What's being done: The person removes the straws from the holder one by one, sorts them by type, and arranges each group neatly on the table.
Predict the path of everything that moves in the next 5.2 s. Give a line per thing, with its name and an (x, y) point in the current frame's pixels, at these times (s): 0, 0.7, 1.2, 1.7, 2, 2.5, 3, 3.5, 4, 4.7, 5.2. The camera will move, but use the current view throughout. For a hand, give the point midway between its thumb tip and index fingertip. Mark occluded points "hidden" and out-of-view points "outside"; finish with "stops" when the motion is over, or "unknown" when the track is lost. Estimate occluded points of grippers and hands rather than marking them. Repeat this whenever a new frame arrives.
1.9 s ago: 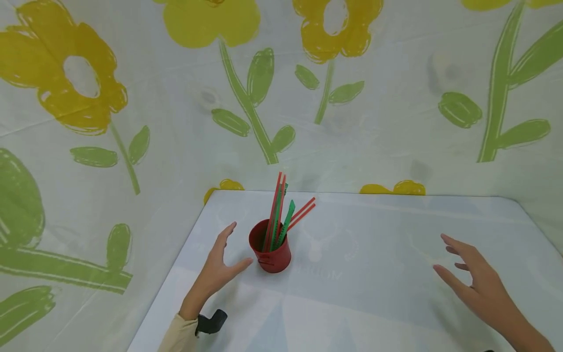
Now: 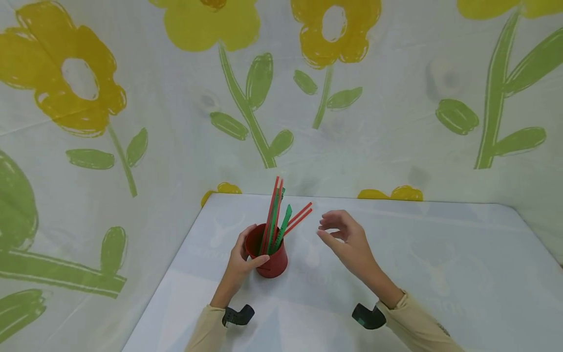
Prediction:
red straw: (289, 229) (289, 229) (289, 228) (294, 220) (301, 211) (320, 198) (334, 195) (326, 210) (319, 222) (312, 237) (307, 244)
right hand: (319, 226) (296, 222) (295, 223) (303, 209) (311, 200) (335, 185) (354, 174) (341, 181) (331, 189) (320, 200) (312, 209)

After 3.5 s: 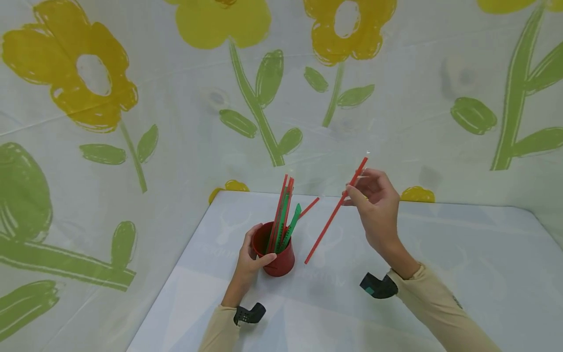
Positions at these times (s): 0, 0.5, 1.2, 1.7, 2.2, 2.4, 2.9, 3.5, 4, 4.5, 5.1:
red straw: (336, 210) (328, 222) (320, 236) (314, 244) (310, 248) (309, 251) stops
right hand: (352, 181) (341, 189) (329, 200) (321, 208) (315, 213) (315, 216) (316, 221) (316, 224) (316, 226) (317, 220) (317, 211)

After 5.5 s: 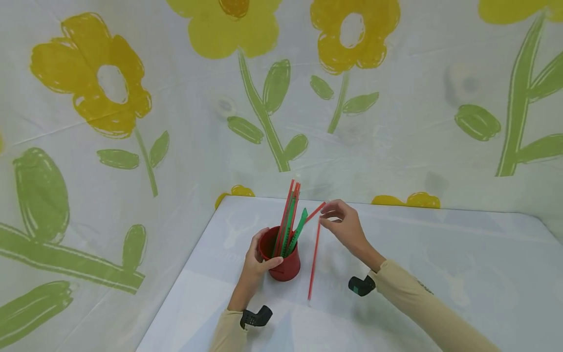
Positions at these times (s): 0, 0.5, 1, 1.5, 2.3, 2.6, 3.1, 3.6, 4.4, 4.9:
red straw: (307, 220) (307, 220) (307, 221) (307, 220) (311, 213) (321, 202) (335, 193) (346, 187) (345, 201) (341, 214)
right hand: (320, 214) (314, 214) (310, 216) (310, 216) (324, 196) (334, 186) (351, 173) (363, 164) (358, 168) (351, 176)

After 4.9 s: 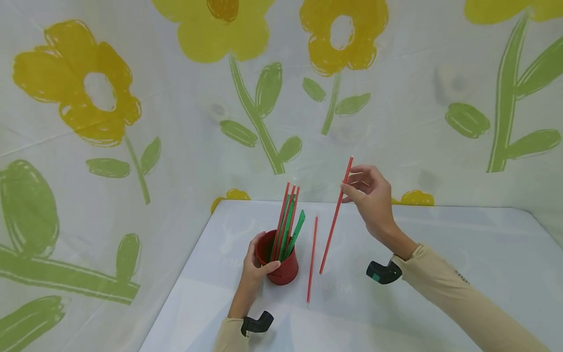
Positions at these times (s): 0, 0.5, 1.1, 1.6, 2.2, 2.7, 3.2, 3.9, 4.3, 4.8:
red straw: (336, 215) (335, 227) (332, 240) (329, 244) (325, 249) (324, 252) (324, 254) (323, 260) stops
right hand: (345, 177) (342, 186) (335, 198) (333, 203) (328, 207) (327, 213) (326, 217) (326, 227) (326, 229) (322, 231)

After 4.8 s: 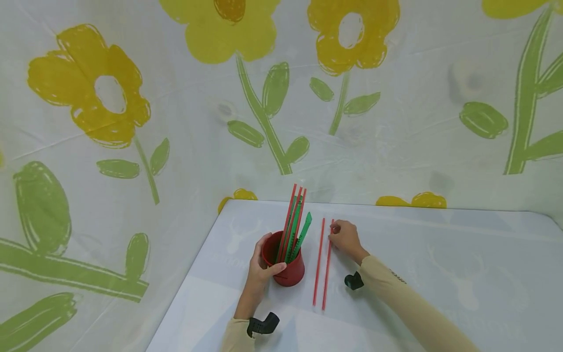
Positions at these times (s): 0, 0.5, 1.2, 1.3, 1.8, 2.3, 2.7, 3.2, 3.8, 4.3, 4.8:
red straw: (298, 226) (298, 226) (298, 226) (298, 226) (298, 226) (298, 226) (298, 226) (298, 226) (298, 227) (300, 222) (304, 210)
right hand: (329, 233) (329, 232) (330, 222) (330, 220) (324, 210) (317, 205) (311, 202) (302, 203) (299, 208) (302, 200) (309, 187)

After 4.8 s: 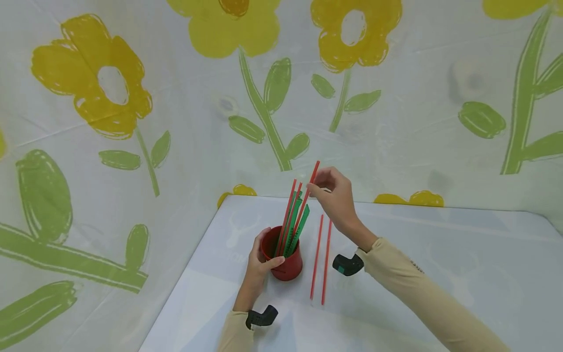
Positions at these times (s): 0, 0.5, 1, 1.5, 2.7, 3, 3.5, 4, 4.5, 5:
red straw: (304, 205) (314, 192) (324, 182) (333, 182) (338, 201) (340, 207) (344, 221) (344, 230) (343, 239) (343, 245)
right hand: (309, 182) (322, 167) (336, 157) (345, 155) (351, 167) (352, 172) (351, 183) (348, 192) (347, 200) (346, 207)

